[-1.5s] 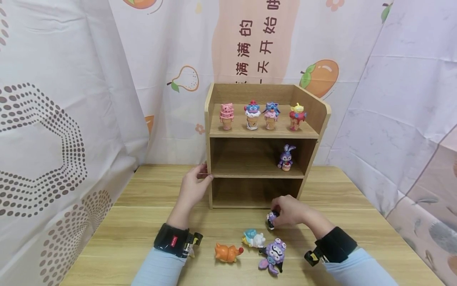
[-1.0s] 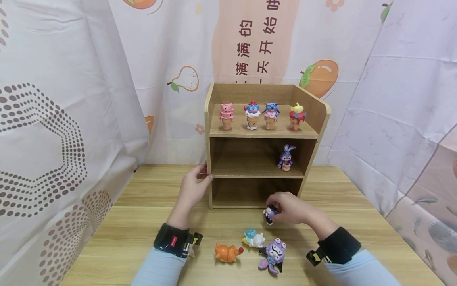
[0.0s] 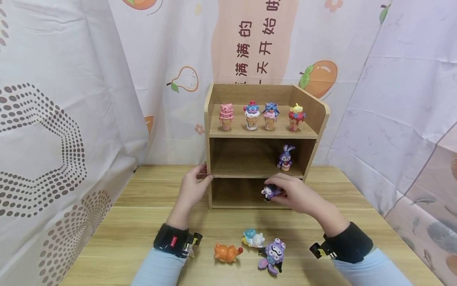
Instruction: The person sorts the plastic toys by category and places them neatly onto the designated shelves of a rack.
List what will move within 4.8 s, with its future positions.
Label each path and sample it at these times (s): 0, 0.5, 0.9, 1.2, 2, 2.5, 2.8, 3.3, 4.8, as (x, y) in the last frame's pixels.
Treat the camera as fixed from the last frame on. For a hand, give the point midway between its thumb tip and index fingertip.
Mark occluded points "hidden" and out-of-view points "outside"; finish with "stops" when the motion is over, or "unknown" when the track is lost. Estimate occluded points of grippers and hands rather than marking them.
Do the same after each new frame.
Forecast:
small black and purple Kuromi figure: (270, 191) (271, 182) (270, 172) (269, 167) (261, 167) stops
right hand: (273, 193) (275, 183) (274, 173) (273, 168) (265, 167) (262, 170) (262, 171) (269, 163) (263, 169)

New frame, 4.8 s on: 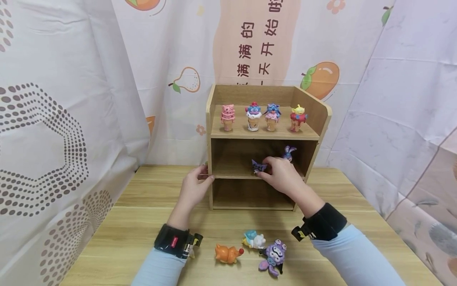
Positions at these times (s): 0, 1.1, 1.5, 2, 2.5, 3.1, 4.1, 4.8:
right hand: (265, 169) (267, 164) (268, 164) (269, 161) (280, 168) (283, 181) (279, 214) (281, 239)

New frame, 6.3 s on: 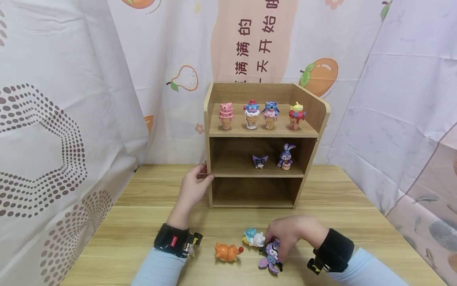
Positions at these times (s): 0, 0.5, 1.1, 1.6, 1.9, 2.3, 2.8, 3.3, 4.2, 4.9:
purple bunny figure with black accents: (272, 256) (273, 256) (276, 253) (276, 251) (276, 245) (275, 231) (270, 214) (267, 204) (262, 189) (263, 182)
right hand: (281, 259) (283, 259) (287, 257) (287, 255) (287, 247) (283, 234) (273, 215) (270, 205) (264, 193) (265, 186)

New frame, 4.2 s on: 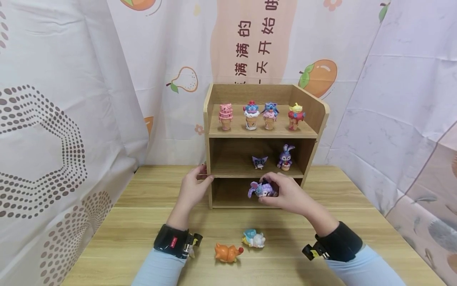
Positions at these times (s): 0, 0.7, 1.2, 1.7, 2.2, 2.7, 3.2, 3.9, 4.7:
purple bunny figure with black accents: (262, 190) (263, 183) (260, 174) (252, 163) (242, 158) (232, 157) (229, 158) stops
right hand: (264, 193) (264, 186) (262, 177) (255, 166) (245, 160) (236, 158) stops

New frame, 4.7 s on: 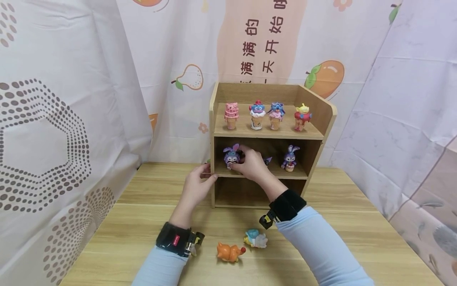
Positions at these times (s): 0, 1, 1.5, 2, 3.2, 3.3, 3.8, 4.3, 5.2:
left hand: (218, 171) (215, 169) (218, 167) (220, 168) (222, 196) (221, 199) (214, 214) (204, 239) (193, 250)
right hand: (237, 158) (252, 159) (280, 166) (322, 157) (313, 164) stops

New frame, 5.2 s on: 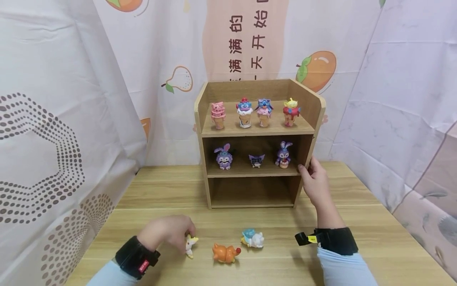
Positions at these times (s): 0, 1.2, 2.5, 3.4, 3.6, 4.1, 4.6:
white and yellow rabbit figure: (190, 245) (206, 221) (234, 207) (249, 196) (253, 195) (260, 193) (268, 192)
left hand: (188, 251) (208, 228) (236, 212) (252, 199) (257, 199) (264, 196) (271, 195)

